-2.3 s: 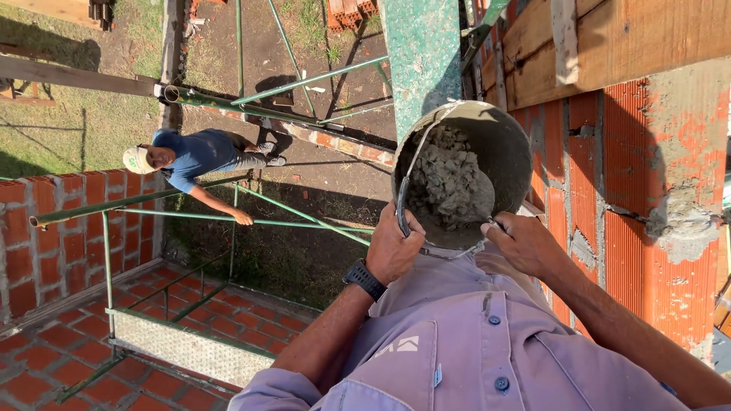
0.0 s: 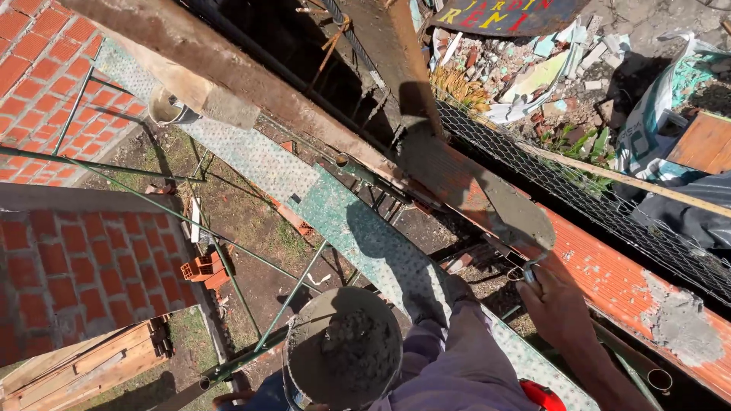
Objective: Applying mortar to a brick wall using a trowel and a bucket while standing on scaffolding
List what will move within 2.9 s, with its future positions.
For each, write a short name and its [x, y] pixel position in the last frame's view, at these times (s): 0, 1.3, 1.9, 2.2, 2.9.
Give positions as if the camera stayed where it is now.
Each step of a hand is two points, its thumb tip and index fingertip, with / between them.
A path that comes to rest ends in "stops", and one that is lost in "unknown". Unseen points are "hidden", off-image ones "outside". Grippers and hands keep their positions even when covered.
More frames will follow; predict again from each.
steel trowel with wooden handle: [522, 232] [321, 273] [322, 250] [340, 178] [337, 228]
right hand: [520, 284]/[532, 290] [356, 292]/[362, 288] [353, 264]/[354, 244] [371, 202]/[370, 199] [363, 231]/[375, 231]

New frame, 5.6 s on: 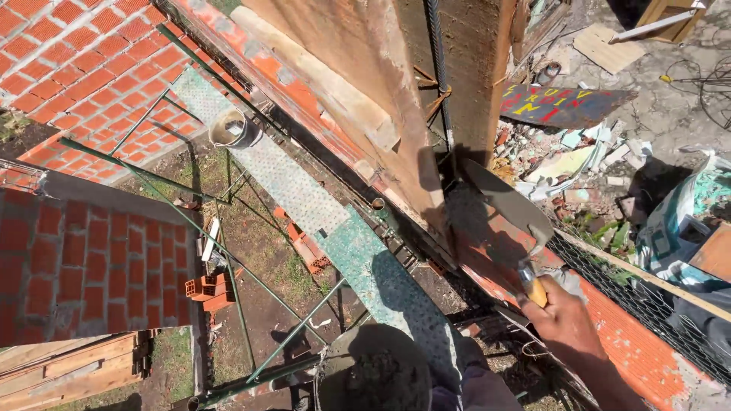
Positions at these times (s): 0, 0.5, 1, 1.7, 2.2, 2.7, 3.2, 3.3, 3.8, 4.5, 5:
gray mortar bucket: hidden hidden [369, 392] [374, 392] [375, 382] [378, 380] [376, 369] [378, 372] [367, 382] [363, 371] [377, 359]
steel trowel with wooden handle: [516, 223] [476, 204] [485, 169] [437, 365] [418, 394] [411, 347] [427, 338] [428, 337] [424, 365] [409, 393] [398, 400]
right hand: [521, 299]/[525, 298] [498, 231]/[502, 204] [502, 248]/[507, 220] [473, 399]/[490, 394] [432, 405]/[446, 409] [428, 363]/[435, 350] [439, 336]/[452, 331] [439, 336]/[453, 331] [436, 367]/[456, 357] outside/[438, 408] outside

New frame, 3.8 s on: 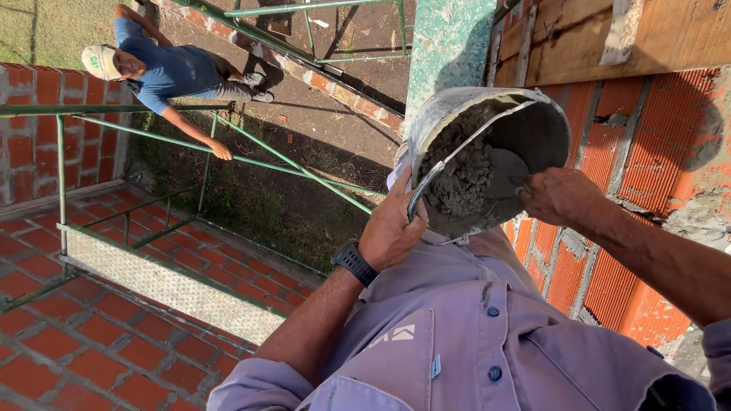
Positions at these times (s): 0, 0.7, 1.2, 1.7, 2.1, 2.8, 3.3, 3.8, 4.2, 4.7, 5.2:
gray mortar bucket: [488, 161] [493, 145] [482, 136] [502, 152] [578, 200] [586, 212] [513, 163] [470, 149] [464, 155] [484, 151] [505, 158]
steel trowel with wooden handle: [506, 177] [476, 190] [465, 189] [500, 195] [563, 246] outside outside outside outside [730, 193] [500, 151]
left hand: [421, 208]/[416, 219] [416, 205]/[423, 205] [411, 189]/[417, 189] [430, 177]/[435, 177] [497, 187]/[498, 190] [515, 195]/[506, 196] [449, 178]/[448, 180] [412, 175]/[412, 177] [410, 180]/[408, 181] [420, 165]/[411, 184] [453, 187]/[449, 194]
right hand: [520, 190]/[551, 200] [478, 214]/[492, 223] [468, 215]/[482, 225] [500, 226]/[509, 238] [552, 279]/[562, 307] outside outside outside outside [681, 259]/[682, 259] [529, 196]/[524, 188]

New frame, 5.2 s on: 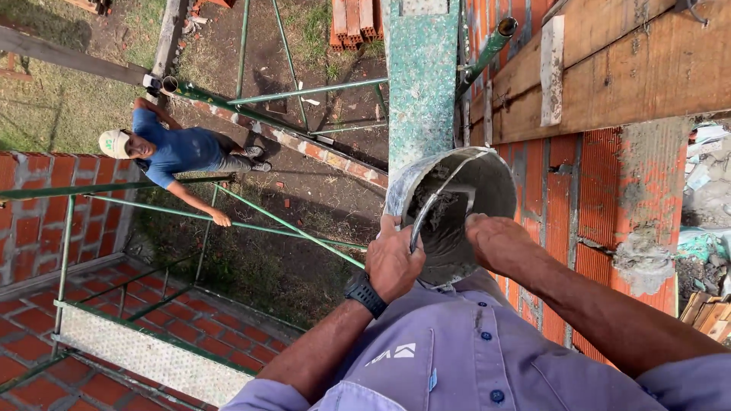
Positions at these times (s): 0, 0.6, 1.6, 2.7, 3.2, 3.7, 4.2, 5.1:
gray mortar bucket: [452, 213] [456, 214] [439, 193] [526, 242] [486, 231] [460, 208] [466, 210] [452, 201]
steel trowel with wooden handle: [455, 208] [490, 224] [428, 232] [616, 314] outside [679, 181] [680, 154] [446, 238]
left hand: [413, 240]/[412, 247] [415, 263]/[415, 264] [384, 255]/[389, 253] [463, 236]/[467, 237] [433, 234]/[433, 233] [409, 225]/[411, 223] [412, 224]/[413, 227] [413, 228]/[411, 231]
right hand: [483, 244]/[480, 238] [510, 252]/[523, 263] [444, 281]/[446, 280] [599, 363]/[597, 367] [692, 165]/[693, 174] [652, 202]/[639, 202] [639, 195]/[646, 178] [474, 265]/[472, 260]

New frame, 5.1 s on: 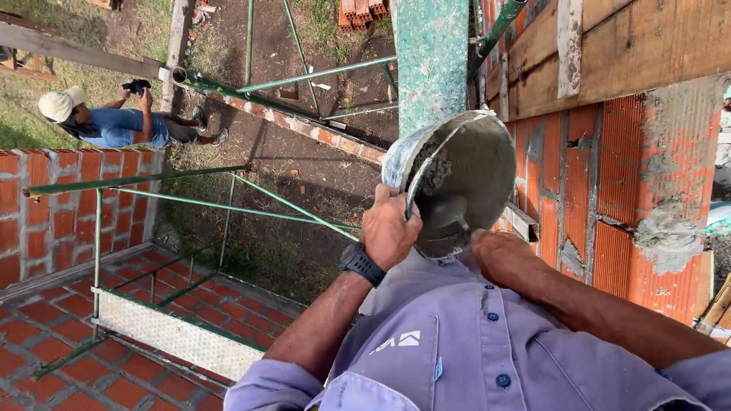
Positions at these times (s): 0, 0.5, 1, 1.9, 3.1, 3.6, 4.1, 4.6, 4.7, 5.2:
gray mortar bucket: [451, 183] [448, 178] [462, 186] [452, 164] [517, 197] [482, 176] [470, 181] [458, 168] [453, 167] [456, 180]
steel trowel with wooden handle: [449, 220] [456, 172] [507, 180] [435, 203] outside outside [668, 140] [666, 152] [629, 192] [442, 176]
left hand: [411, 211]/[410, 215] [412, 210]/[411, 213] [432, 231]/[428, 228] [397, 230]/[403, 227] [450, 207]/[454, 212] [422, 201]/[427, 205] [411, 203]/[417, 203] [400, 197]/[403, 199] [398, 198]/[401, 197] [399, 210]/[401, 207]
right hand: [477, 247]/[476, 242] [493, 216]/[492, 200] [522, 190]/[532, 199] [455, 251]/[462, 254] outside/[728, 227] [716, 238]/[709, 235] [637, 171]/[631, 172] [641, 203]/[622, 203] [615, 235]/[601, 236] [455, 209]/[464, 211]

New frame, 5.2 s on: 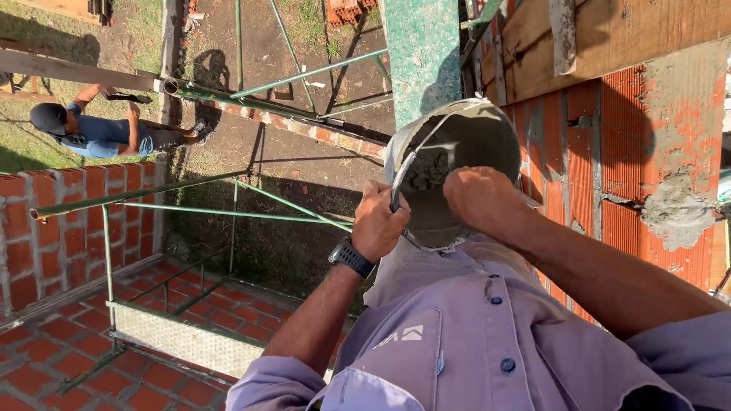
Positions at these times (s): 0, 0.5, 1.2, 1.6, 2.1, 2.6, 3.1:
gray mortar bucket: [453, 172] [436, 171] [443, 166] [448, 172] [453, 182] [463, 184] [451, 168]
steel trowel with wooden handle: [440, 169] [449, 133] [432, 157] [459, 181] [497, 174] [452, 212] [482, 209]
left hand: [398, 207]/[400, 203] [385, 214]/[389, 212] [401, 215]/[403, 215] [405, 218]/[404, 220] [420, 237]/[420, 238] [410, 243]/[410, 252] [385, 198]/[385, 202]
right hand: [455, 201]/[464, 202] [474, 183]/[485, 181] [474, 211]/[477, 205] [493, 217]/[497, 212] [511, 210]/[520, 208] [472, 248]/[482, 251] [511, 271]/[503, 264]

